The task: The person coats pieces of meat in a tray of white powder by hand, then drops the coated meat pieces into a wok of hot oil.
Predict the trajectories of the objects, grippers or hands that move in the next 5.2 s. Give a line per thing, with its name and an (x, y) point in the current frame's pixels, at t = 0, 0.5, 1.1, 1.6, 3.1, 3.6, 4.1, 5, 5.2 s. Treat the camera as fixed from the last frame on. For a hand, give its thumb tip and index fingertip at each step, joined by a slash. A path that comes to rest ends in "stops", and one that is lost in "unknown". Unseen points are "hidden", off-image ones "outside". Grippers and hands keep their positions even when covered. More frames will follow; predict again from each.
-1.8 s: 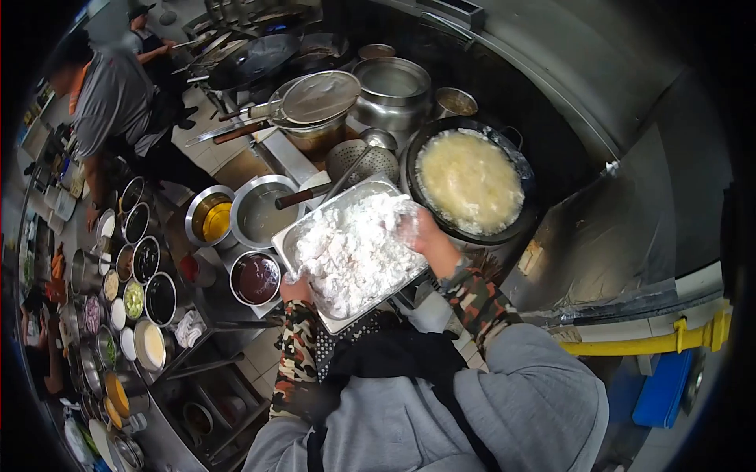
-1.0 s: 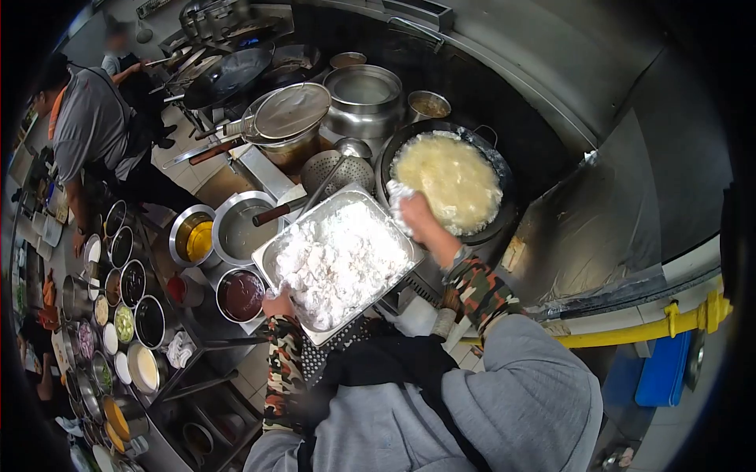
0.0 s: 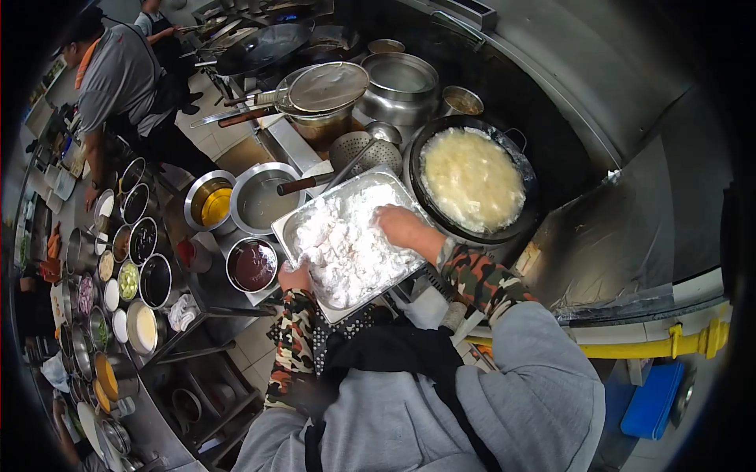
powder-coated meat piece: hidden (398, 214) (388, 207) (480, 168) hidden hidden hidden hidden hidden
powder-coated meat piece: hidden hidden hidden hidden (380, 209) (497, 176) hidden hidden hidden
powder-coated meat piece: hidden hidden hidden hidden hidden hidden hidden (497, 153) (521, 174)
right hand: (391, 225)/(381, 224) (398, 205)/(389, 203) (388, 198)/(379, 192) (477, 170)/(480, 171) (384, 192)/(373, 191) (493, 177)/(498, 178) (413, 263)/(409, 258) (497, 154)/(493, 158) (518, 173)/(522, 176)

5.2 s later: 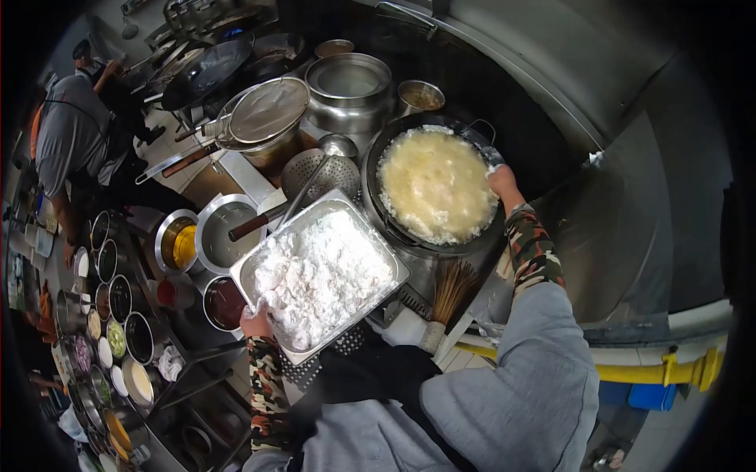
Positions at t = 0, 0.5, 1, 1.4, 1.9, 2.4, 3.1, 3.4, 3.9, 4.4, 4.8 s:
powder-coated meat piece: hidden hidden (312, 272) (339, 246) (353, 227) (402, 166) hidden hidden hidden hidden hidden
powder-coated meat piece: hidden hidden hidden hidden hidden hidden (307, 241) (358, 231) (461, 209) hidden hidden
right hand: (488, 169)/(493, 171) (408, 184)/(401, 179) (317, 280)/(318, 261) (344, 252)/(342, 243) (354, 217)/(345, 218) (423, 148)/(429, 152) (311, 244)/(317, 235) (355, 229)/(354, 222) (454, 209)/(463, 210) (335, 253)/(343, 246) (317, 256)/(310, 248)

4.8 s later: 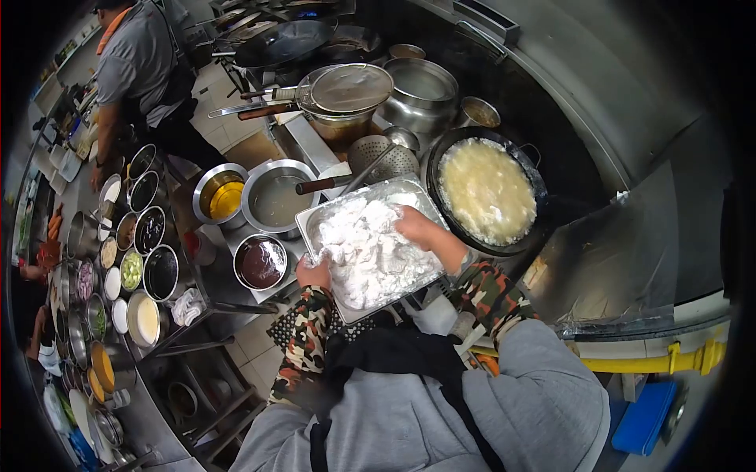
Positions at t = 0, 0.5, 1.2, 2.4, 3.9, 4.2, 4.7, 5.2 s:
powder-coated meat piece: (387, 219) (418, 216) (473, 169) hidden hidden hidden hidden hidden
powder-coated meat piece: hidden hidden hidden (406, 206) (461, 164) (464, 171) hidden hidden
right hand: (388, 222)/(380, 215) (423, 221)/(418, 217) (469, 162)/(469, 167) (413, 208)/(402, 200) (463, 165)/(458, 167) (466, 169)/(470, 177) (393, 251)/(392, 232) (397, 224)/(398, 201)

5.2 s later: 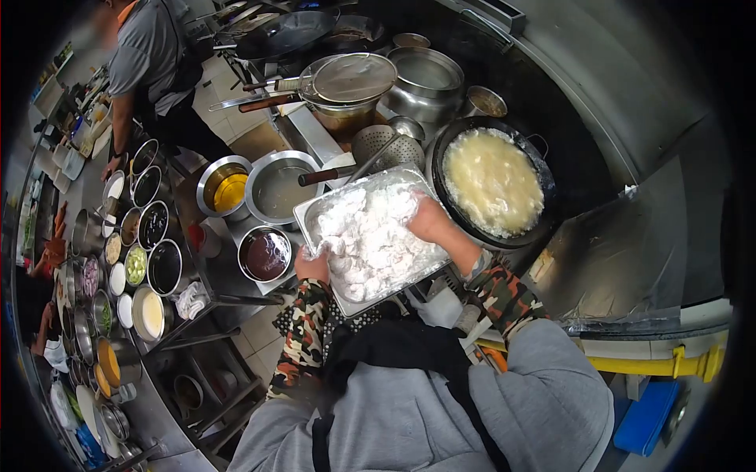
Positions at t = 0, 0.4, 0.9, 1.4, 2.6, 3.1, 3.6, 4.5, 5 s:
powder-coated meat piece: (404, 206) (423, 205) (419, 199) (430, 195) hidden hidden hidden hidden hidden
powder-coated meat piece: hidden hidden hidden hidden hidden (434, 200) (459, 197) (507, 173) (504, 222)
right hand: (400, 215)/(400, 192) (419, 198)/(412, 193) (424, 211)/(423, 193) (440, 186)/(434, 178) (417, 229)/(424, 223) (437, 184)/(428, 183) (461, 184)/(446, 189) (509, 177)/(508, 169) (512, 224)/(513, 221)

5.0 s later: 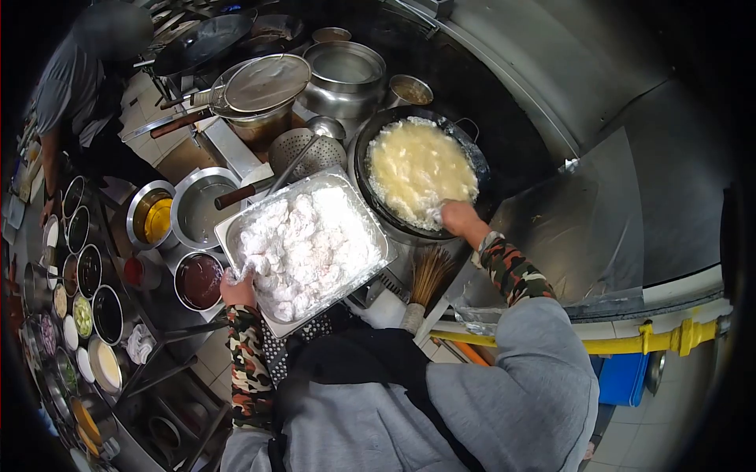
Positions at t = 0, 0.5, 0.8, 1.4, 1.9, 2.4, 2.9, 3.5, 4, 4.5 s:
powder-coated meat piece: hidden hidden hidden (343, 220) (378, 202) (442, 174) hidden hidden hidden hidden
powder-coated meat piece: hidden hidden hidden hidden hidden hidden hidden (364, 231) (377, 239) (428, 150)
right hand: (444, 215)/(446, 211) (379, 217)/(370, 209) (344, 230)/(336, 222) (353, 200)/(343, 205) (385, 179)/(372, 188) (437, 180)/(441, 177) (357, 255)/(357, 251) (370, 212)/(353, 213) (378, 220)/(367, 215) (427, 148)/(428, 154)

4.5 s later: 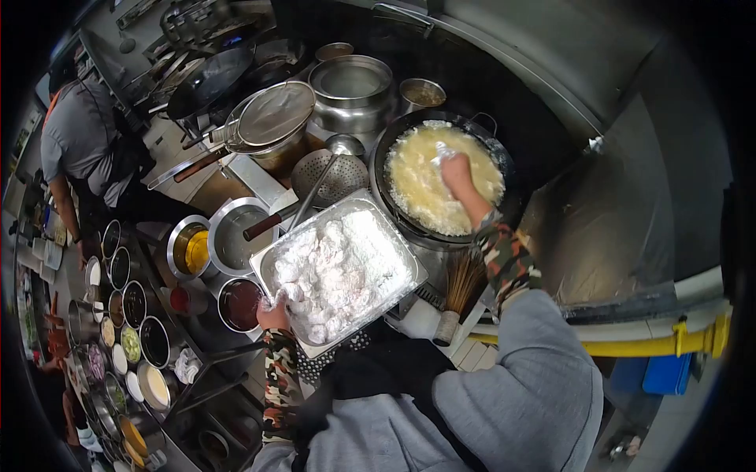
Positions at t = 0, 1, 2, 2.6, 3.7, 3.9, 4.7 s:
powder-coated meat piece: hidden hidden (369, 228) (380, 217) (468, 125) (451, 122) hidden
right hand: (441, 155)/(444, 160) (355, 234)/(354, 225) (375, 239)/(364, 230) (388, 208)/(376, 197) (470, 117)/(469, 118) (461, 112)/(459, 108) (354, 235)/(361, 226)

